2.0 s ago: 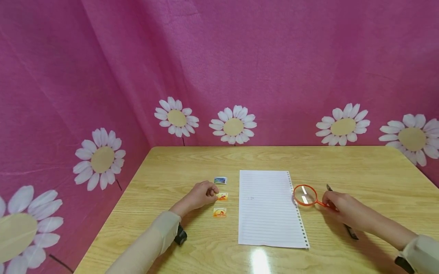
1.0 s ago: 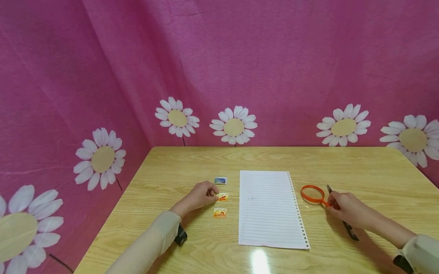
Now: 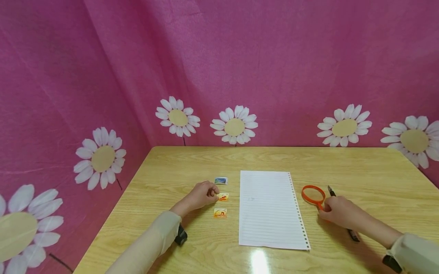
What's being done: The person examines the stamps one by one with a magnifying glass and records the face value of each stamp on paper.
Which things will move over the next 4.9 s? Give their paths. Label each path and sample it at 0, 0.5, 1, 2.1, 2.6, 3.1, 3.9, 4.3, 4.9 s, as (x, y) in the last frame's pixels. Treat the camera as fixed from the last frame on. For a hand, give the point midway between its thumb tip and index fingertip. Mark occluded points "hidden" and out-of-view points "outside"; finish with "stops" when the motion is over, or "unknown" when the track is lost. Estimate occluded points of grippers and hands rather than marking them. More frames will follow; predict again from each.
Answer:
black pen: (344, 214) (344, 214) (344, 214) (344, 214) (345, 213) (346, 212) (341, 207) (350, 185) (341, 194)
left hand: (221, 194) (221, 194) (228, 200) (243, 232) stops
right hand: (321, 211) (320, 212) (327, 200) (331, 192) (331, 189) (330, 189) (339, 192) (331, 187) (313, 189)

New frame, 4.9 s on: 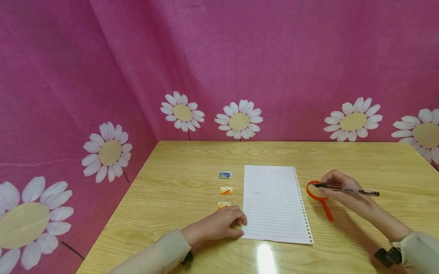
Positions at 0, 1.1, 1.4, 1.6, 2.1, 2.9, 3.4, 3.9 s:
black pen: (346, 190) hidden hidden hidden (297, 188) stops

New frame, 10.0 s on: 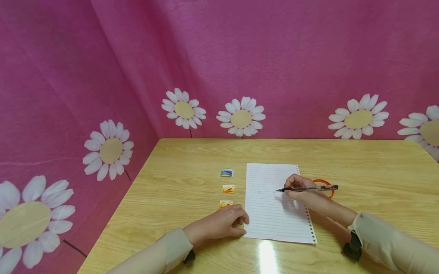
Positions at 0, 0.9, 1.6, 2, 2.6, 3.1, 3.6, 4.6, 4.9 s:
black pen: (307, 189) (318, 190) (330, 191) (344, 191) (361, 192) (376, 193) (378, 197) (383, 205) (387, 209)
right hand: (285, 188) (293, 189) (303, 188) (315, 188) (330, 186) (341, 186) unknown

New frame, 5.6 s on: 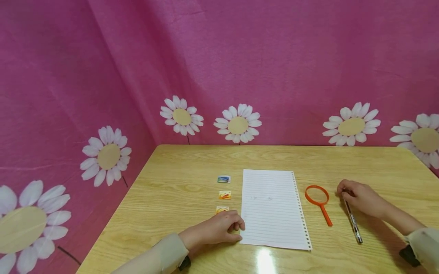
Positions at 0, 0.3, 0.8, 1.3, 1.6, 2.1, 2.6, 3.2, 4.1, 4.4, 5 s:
orange magnifying glass: (320, 201) (320, 201) (320, 201) (320, 201) (320, 201) (320, 201) (318, 197) (316, 195) (313, 190) (309, 190) (297, 188)
left hand: (244, 231) (244, 231) (243, 220) (230, 195) (226, 187) (223, 177) stops
right hand: (337, 191) (332, 191) (333, 192) (333, 196) (331, 201) (326, 210) (324, 212) (326, 211) (327, 203) (324, 202) (316, 198)

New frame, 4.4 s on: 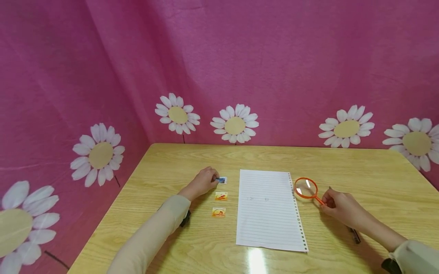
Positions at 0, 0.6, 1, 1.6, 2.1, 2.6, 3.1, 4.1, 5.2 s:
orange magnifying glass: (312, 193) (303, 191) (299, 191) (291, 189) (283, 188) (273, 186) (266, 185) (254, 184) (240, 182)
right hand: (320, 203) (312, 199) (307, 198) (299, 194) (292, 192) (284, 189) (278, 188) (267, 185) (253, 182)

